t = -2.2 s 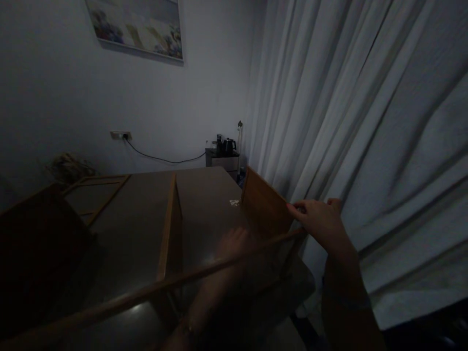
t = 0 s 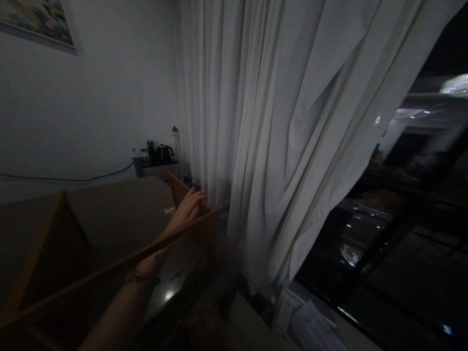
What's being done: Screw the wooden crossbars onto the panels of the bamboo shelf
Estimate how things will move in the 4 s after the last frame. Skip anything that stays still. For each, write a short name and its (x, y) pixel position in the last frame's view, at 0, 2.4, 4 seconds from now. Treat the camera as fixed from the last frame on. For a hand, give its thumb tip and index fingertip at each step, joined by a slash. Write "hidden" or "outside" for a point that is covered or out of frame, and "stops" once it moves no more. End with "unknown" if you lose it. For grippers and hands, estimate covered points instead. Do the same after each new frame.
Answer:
bamboo shelf panel: (190, 214) (186, 204) (185, 203)
left hand: (198, 206)/(207, 201) (209, 199)/(213, 203) (207, 203)/(214, 202)

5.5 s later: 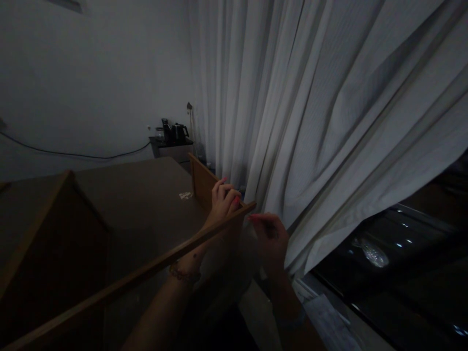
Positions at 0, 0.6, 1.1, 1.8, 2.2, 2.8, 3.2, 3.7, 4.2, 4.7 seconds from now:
left hand: (236, 197)/(241, 198) (236, 198)/(240, 198) (236, 201)/(241, 198) (244, 217)/(242, 196) (247, 206)/(243, 200) (245, 206)/(244, 203) (245, 206)/(244, 204) (253, 213)/(245, 203) (250, 210)/(246, 204) (246, 208)/(244, 204)
right hand: (254, 218)/(252, 219) (248, 215)/(247, 216) (246, 211)/(255, 201) (246, 213)/(249, 202) (245, 213)/(249, 201) (248, 213)/(249, 200) (248, 212)/(248, 200) (249, 214)/(243, 202) (250, 211)/(241, 203) (254, 210)/(249, 204)

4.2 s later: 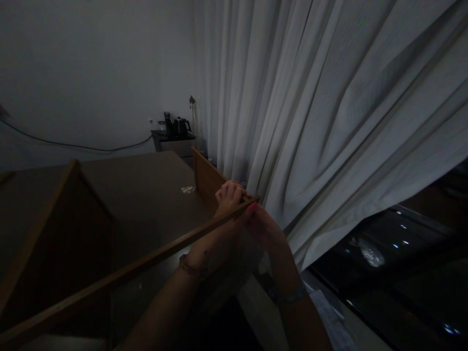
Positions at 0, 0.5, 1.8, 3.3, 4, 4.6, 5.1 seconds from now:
right hand: (254, 205)/(244, 197) (258, 204)/(252, 199) (273, 218)/(269, 208) (267, 223)/(256, 229) (269, 219)/(255, 216) (266, 215)/(256, 216) (273, 227)/(254, 223)

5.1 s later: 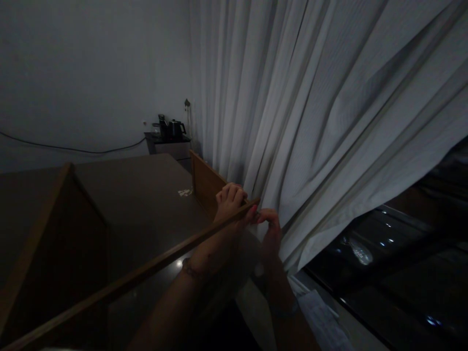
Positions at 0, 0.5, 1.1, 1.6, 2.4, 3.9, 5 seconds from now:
right hand: (275, 228)/(256, 225) (275, 223)/(258, 220) (270, 224)/(270, 222) (270, 221)/(272, 230) (276, 217)/(268, 219) (276, 217)/(267, 213) (268, 219)/(273, 210)

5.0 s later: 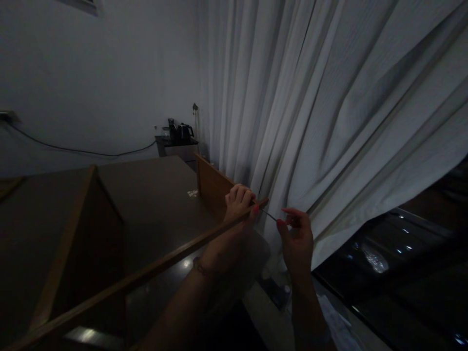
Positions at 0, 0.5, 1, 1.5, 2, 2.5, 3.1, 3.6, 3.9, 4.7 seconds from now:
right hand: (276, 218)/(281, 210) (279, 217)/(272, 225) (272, 231)/(264, 223) (270, 232)/(265, 224) (280, 215)/(269, 218) (284, 217)/(269, 210) (279, 220)/(277, 204) (279, 223)/(282, 227) (277, 221)/(280, 233) (272, 230)/(266, 218)

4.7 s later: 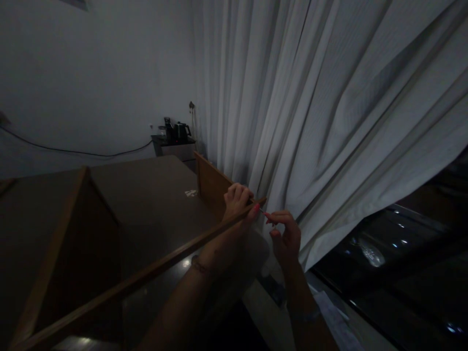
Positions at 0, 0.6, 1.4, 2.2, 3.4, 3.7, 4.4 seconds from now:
right hand: (271, 230)/(265, 218) (282, 214)/(269, 212) (277, 218)/(280, 222) (273, 217)/(275, 228) (270, 230)/(264, 222) (270, 232)/(266, 223) (277, 225)/(270, 215)

